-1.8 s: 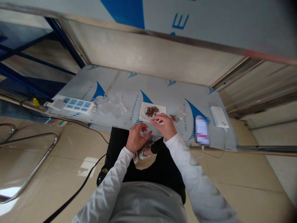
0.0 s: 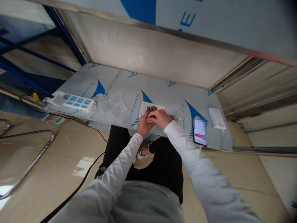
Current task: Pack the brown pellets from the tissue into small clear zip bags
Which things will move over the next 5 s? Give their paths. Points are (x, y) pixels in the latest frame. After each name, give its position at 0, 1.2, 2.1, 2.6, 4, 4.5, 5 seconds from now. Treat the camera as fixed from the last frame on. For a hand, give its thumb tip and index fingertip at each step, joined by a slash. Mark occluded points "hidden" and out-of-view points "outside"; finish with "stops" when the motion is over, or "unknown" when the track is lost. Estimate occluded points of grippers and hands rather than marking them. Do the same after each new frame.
small clear zip bag: (149, 121) (142, 122) (140, 123) (146, 124) (150, 130) (152, 131) (153, 131)
left hand: (154, 121)/(152, 119) (150, 120)/(146, 118) (147, 120)/(144, 118) (153, 123)/(151, 120) (148, 123)/(148, 123) (150, 125)/(150, 125) (152, 126)/(152, 126)
right hand: (149, 120)/(147, 120) (158, 113)/(157, 110) (156, 114)/(155, 113) (147, 123)/(146, 119) (152, 125)/(152, 124) (154, 127)/(153, 125) (156, 127)/(155, 126)

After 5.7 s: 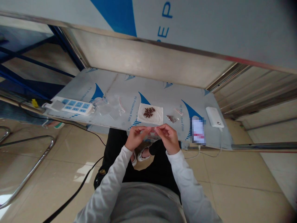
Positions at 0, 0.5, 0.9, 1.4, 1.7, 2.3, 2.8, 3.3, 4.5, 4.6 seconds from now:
small clear zip bag: (153, 133) (172, 117) (177, 114) (175, 112) (176, 113) stops
small clear zip bag: (114, 111) (114, 111) (114, 111) (114, 111) (112, 111) (135, 126) (142, 135) (144, 134) (147, 137) (147, 137)
left hand: (152, 129)/(154, 131) (137, 119)/(143, 122) (126, 118)/(132, 121) (122, 115)/(119, 112) (119, 113)/(120, 113) (134, 126)/(130, 120) (136, 125)/(138, 130) (149, 136)/(147, 137) (145, 134)/(146, 132) (145, 134)/(146, 132)
right hand: (156, 129)/(157, 130) (174, 114)/(173, 114) (174, 113)/(179, 109) (171, 113)/(175, 109) (165, 118)/(167, 113) (143, 120)/(142, 121) (152, 131)/(148, 131) (153, 129)/(150, 130) (152, 135)/(148, 133) (152, 136)/(146, 134)

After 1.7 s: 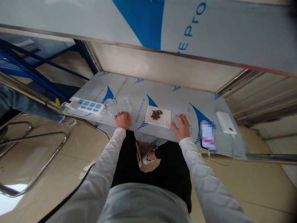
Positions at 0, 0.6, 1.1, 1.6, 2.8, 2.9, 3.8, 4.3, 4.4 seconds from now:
small clear zip bag: (122, 111) (146, 127) (153, 135) (154, 134) (157, 137) (156, 137) (154, 137) (144, 135) (144, 135)
left hand: (128, 114)/(129, 114) (143, 127)/(140, 120) (145, 126)/(147, 131) (157, 137)/(155, 139) (154, 135)/(154, 133) (154, 136)/(155, 134) (154, 141)/(153, 133) (150, 137)/(147, 132) (150, 136)/(147, 132)
right hand: (173, 121)/(175, 116) (152, 121)/(150, 122) (160, 132)/(157, 132) (161, 131)/(158, 131) (161, 136)/(157, 134) (160, 138)/(154, 135) (152, 136)/(151, 132) (157, 118)/(156, 117) (158, 118)/(156, 117)

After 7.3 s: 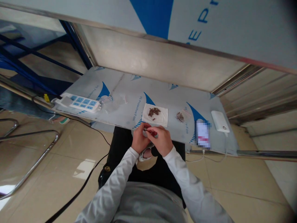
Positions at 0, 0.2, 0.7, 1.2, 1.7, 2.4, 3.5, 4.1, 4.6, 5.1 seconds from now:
small clear zip bag: (145, 133) (144, 134) (142, 133) (146, 134) (151, 131) (150, 132) (155, 134) (157, 136) (156, 138) (158, 137)
left hand: (150, 133)/(150, 128) (150, 133)/(148, 128) (149, 131)/(146, 127) (153, 133)/(150, 128) (152, 134)/(151, 122) (148, 125)/(147, 126) (154, 128)/(153, 128) (154, 130)/(153, 130) (155, 132)/(154, 133) (153, 130)/(151, 134)
right hand: (147, 132)/(145, 131) (149, 129)/(146, 128) (154, 119)/(152, 120) (148, 133)/(146, 130) (154, 131)/(153, 131) (154, 126)/(154, 126) (158, 129)/(157, 130) (159, 131)/(159, 132) (157, 133)/(158, 135) (164, 132)/(163, 135)

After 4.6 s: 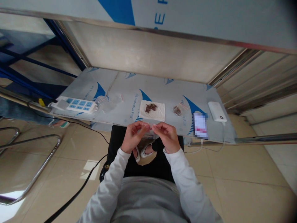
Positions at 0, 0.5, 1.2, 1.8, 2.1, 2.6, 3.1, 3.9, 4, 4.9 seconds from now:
small clear zip bag: (151, 132) (153, 131) (153, 133) (156, 133) (158, 133) (176, 113) stops
left hand: (150, 126)/(149, 127) (147, 125)/(146, 128) (152, 131)/(151, 129) (155, 131)/(155, 128) (158, 129)/(157, 128) (130, 115)/(133, 116) (110, 111)/(102, 109) (102, 108)/(102, 107) (101, 105)/(101, 105) (96, 95)/(97, 93)
right hand: (152, 127)/(154, 129) (158, 126)/(158, 129) (157, 130)/(157, 129) (159, 131)/(158, 129) (161, 131)/(160, 128) (179, 106)/(181, 106) (182, 113)/(185, 109) (164, 138)/(164, 132) (163, 138)/(164, 133) (158, 139)/(157, 133)

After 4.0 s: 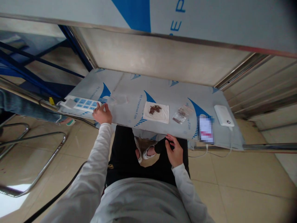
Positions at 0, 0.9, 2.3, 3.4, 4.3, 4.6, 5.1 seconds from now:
small clear zip bag: (105, 106) (109, 99) (155, 137) (154, 137) (142, 137) (141, 134) (147, 118)
left hand: (107, 106)/(107, 105) (102, 95)/(103, 94) (153, 137)/(152, 140) (155, 146)/(157, 130) (149, 143)/(147, 138) (148, 139)/(146, 134) (154, 122)/(152, 116)
right hand: (167, 141)/(167, 135) (162, 141)/(161, 135) (156, 140)/(154, 135) (153, 143)/(151, 142) (154, 112)/(152, 110) (154, 111)/(152, 111) (151, 120)/(150, 119)

